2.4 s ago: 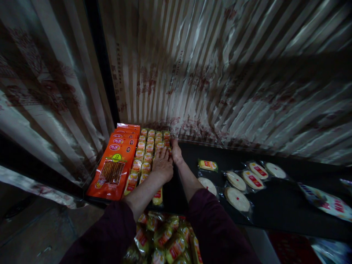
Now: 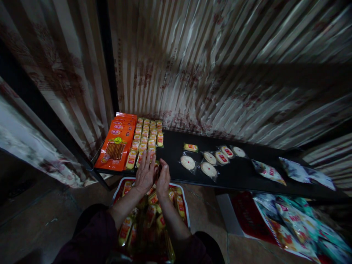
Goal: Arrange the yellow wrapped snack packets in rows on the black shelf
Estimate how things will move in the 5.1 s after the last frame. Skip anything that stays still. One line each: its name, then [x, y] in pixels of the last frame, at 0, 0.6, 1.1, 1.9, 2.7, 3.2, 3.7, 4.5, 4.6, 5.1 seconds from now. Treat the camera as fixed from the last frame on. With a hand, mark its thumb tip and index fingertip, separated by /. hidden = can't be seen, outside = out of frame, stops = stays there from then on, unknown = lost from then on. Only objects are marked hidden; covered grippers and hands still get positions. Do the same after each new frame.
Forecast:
left hand: [154, 167]/[155, 155] [153, 161]/[151, 149] [153, 161]/[151, 149] [150, 165]/[148, 152] [145, 168]/[141, 155] [146, 182]/[145, 167] [153, 217]/[157, 204] [163, 213]/[165, 202] [163, 211]/[165, 199] [165, 211]/[165, 204]
right hand: [166, 166]/[161, 160] [163, 157]/[158, 151] [161, 156]/[157, 150] [162, 159]/[161, 152] [180, 182]/[176, 171] [181, 206]/[175, 191] [191, 224]/[183, 212] [183, 219]/[177, 210] [181, 218]/[175, 208] [180, 216]/[174, 207]

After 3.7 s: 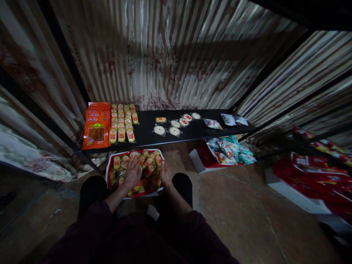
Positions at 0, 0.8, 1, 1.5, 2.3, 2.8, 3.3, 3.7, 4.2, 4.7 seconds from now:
left hand: [139, 166]/[141, 159] [148, 166]/[149, 160] [148, 165]/[148, 158] [149, 165]/[149, 161] [147, 156]/[145, 150] [145, 157]/[146, 154] [147, 160]/[147, 154] stops
right hand: [164, 161]/[160, 159] [160, 162]/[157, 161] [159, 162]/[156, 161] [158, 161]/[155, 160] [153, 160]/[152, 157] [151, 161]/[150, 157] [151, 161]/[152, 155] [150, 163]/[150, 157] stops

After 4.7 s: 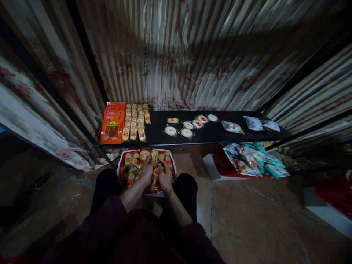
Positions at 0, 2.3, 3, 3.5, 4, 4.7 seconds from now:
yellow wrapped snack packet with red label: [155, 158] [157, 156] [157, 153] [154, 146] [157, 138] [156, 127]
left hand: [153, 161]/[155, 156] [155, 159]/[155, 159] [154, 160]/[157, 155] [153, 155]/[155, 149] [153, 147]/[156, 141] [156, 139]/[158, 131]
right hand: [159, 165]/[158, 159] [162, 163]/[160, 156] [161, 159]/[159, 156] [158, 151]/[157, 148] [158, 143]/[158, 140] [157, 132]/[158, 129]

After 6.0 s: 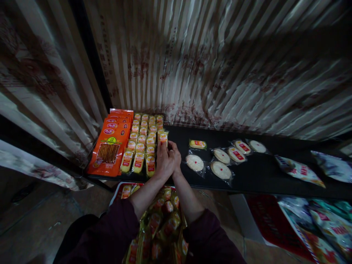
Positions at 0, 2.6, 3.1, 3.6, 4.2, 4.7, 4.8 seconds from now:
left hand: [171, 151]/[172, 140] [170, 153]/[166, 143] [172, 157]/[168, 146] [172, 178]/[169, 163] [145, 192]/[151, 175] [147, 188]/[151, 170] [147, 188]/[151, 169]

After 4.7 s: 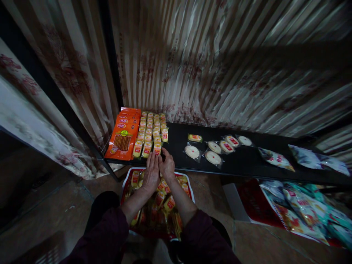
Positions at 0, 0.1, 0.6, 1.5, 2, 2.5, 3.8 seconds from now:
left hand: [155, 168]/[158, 155] [155, 168]/[159, 154] [155, 168]/[158, 154] [158, 159]/[155, 146] [160, 158]/[156, 145] [159, 157]/[156, 145] [159, 195]/[161, 184]
right hand: [160, 155]/[162, 148] [160, 155]/[161, 148] [160, 155]/[161, 149] [167, 145]/[164, 142] [165, 143]/[161, 141] [167, 146]/[162, 144] [165, 192]/[164, 186]

